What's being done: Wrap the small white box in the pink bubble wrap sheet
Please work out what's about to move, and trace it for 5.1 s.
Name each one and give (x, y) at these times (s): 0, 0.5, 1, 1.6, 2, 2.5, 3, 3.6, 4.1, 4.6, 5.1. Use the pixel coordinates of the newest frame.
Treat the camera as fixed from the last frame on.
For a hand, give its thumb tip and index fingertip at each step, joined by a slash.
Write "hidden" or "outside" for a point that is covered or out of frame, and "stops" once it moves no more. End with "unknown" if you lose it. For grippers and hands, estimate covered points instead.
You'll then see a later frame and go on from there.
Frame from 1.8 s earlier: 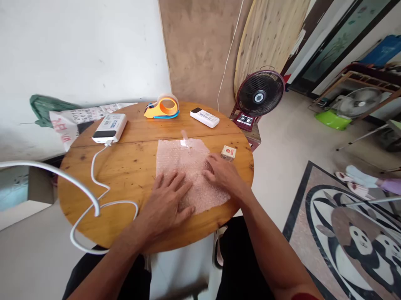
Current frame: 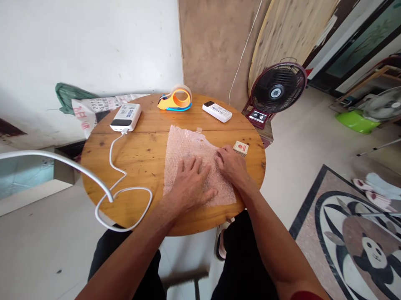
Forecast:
small white box with red logo: (241, 148) (241, 148) (241, 148) (241, 148) (241, 148) (241, 148) (241, 148) (241, 148) (239, 148) (245, 146) (199, 173)
right hand: (218, 156)/(217, 155) (217, 156)/(217, 148) (215, 156)/(218, 153) (216, 156)/(218, 152) (218, 156)/(219, 155) (220, 159)/(222, 160) (222, 167)/(223, 165) (225, 166)/(226, 164) (234, 155)/(234, 146) (241, 150)/(245, 141) (198, 181)/(194, 170)

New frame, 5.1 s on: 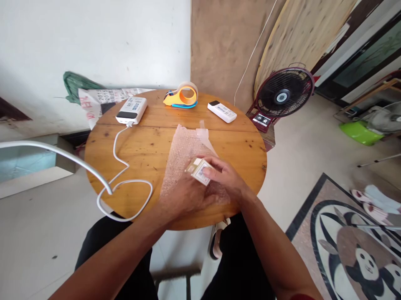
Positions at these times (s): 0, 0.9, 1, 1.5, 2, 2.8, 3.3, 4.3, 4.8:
small white box with red logo: (200, 170) (204, 162) (203, 164) (204, 159) (199, 165) stops
pink bubble wrap sheet: (195, 167) (196, 167) (195, 168) (195, 168) (195, 168) (195, 168) (196, 168) (202, 155) (200, 153)
right hand: (199, 178)/(195, 167) (202, 171)/(202, 156) (201, 173)/(201, 156) (206, 168)/(205, 154) (201, 174)/(199, 155) (202, 175)/(202, 151) (212, 160)/(211, 148) (228, 151)/(217, 143) (212, 160)/(213, 162)

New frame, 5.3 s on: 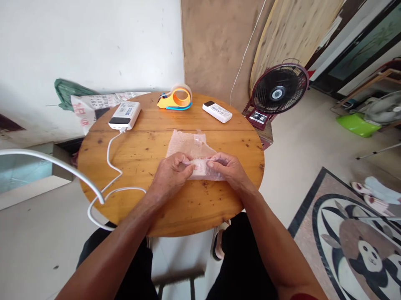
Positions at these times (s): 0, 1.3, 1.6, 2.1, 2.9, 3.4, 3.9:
pink bubble wrap sheet: (194, 157) (191, 157) (191, 157) (186, 160) (188, 158) (193, 157) (196, 158)
left hand: (194, 166)/(191, 169) (192, 165)/(193, 161) (192, 165)/(193, 161) (173, 163)/(167, 157) (180, 167)/(177, 167) (190, 162)/(185, 166) (193, 166)/(195, 165)
right hand: (209, 163)/(210, 166) (210, 168)/(203, 167) (199, 178)/(196, 170) (199, 176)/(196, 171) (201, 175)/(189, 171) (200, 173)/(190, 171) (200, 174)/(195, 162)

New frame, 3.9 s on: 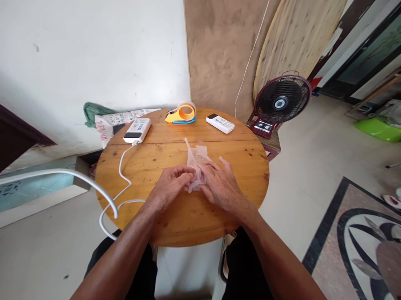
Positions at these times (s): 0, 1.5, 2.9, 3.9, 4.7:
small white box with red logo: (197, 178) (205, 180) (200, 180) (199, 178) hidden
left hand: (194, 176)/(197, 174) (199, 185)/(207, 184) (199, 185)/(204, 161) (197, 181)/(201, 175) (197, 181)/(205, 171)
right hand: (202, 184)/(197, 172) (219, 178)/(221, 162) (211, 173)/(206, 162) (215, 168)/(210, 161) (207, 169)/(197, 166)

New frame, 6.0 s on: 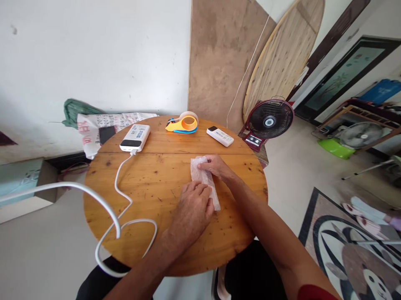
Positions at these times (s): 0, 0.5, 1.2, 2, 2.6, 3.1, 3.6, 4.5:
small white box with red logo: hidden hidden (201, 194) (209, 200) (209, 203) (212, 208) (215, 216) (213, 212)
pink bubble wrap sheet: (204, 179) (206, 179) (207, 191) (208, 201) (208, 206) (212, 206) (215, 212) (212, 208)
left hand: (207, 198)/(213, 195) (206, 199)/(212, 195) (204, 197)/(197, 186) (203, 202)/(207, 197) (201, 212)/(205, 196) (209, 207)/(207, 202) (219, 211)/(217, 208) (215, 203)/(216, 193)
right hand: (197, 166)/(203, 167) (202, 167)/(211, 167) (210, 189)/(213, 191) (217, 207)/(210, 207) (219, 212)/(210, 216) (221, 210)/(217, 204) (216, 219)/(215, 202) (222, 203)/(215, 190)

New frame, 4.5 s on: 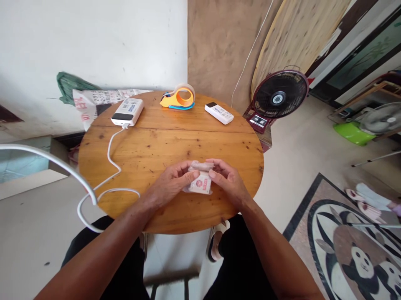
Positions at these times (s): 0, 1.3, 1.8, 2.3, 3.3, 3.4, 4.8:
left hand: (201, 173)/(205, 166) (203, 171)/(205, 172) (195, 164)/(197, 171) (194, 165)/(198, 173) (194, 175)/(202, 177) (193, 175)/(202, 177) (187, 169)/(188, 159)
right hand: (209, 174)/(205, 163) (208, 177)/(201, 175) (198, 186)/(196, 173) (201, 185)/(196, 175) (204, 187)/(201, 181) (205, 187)/(201, 180) (207, 187)/(212, 165)

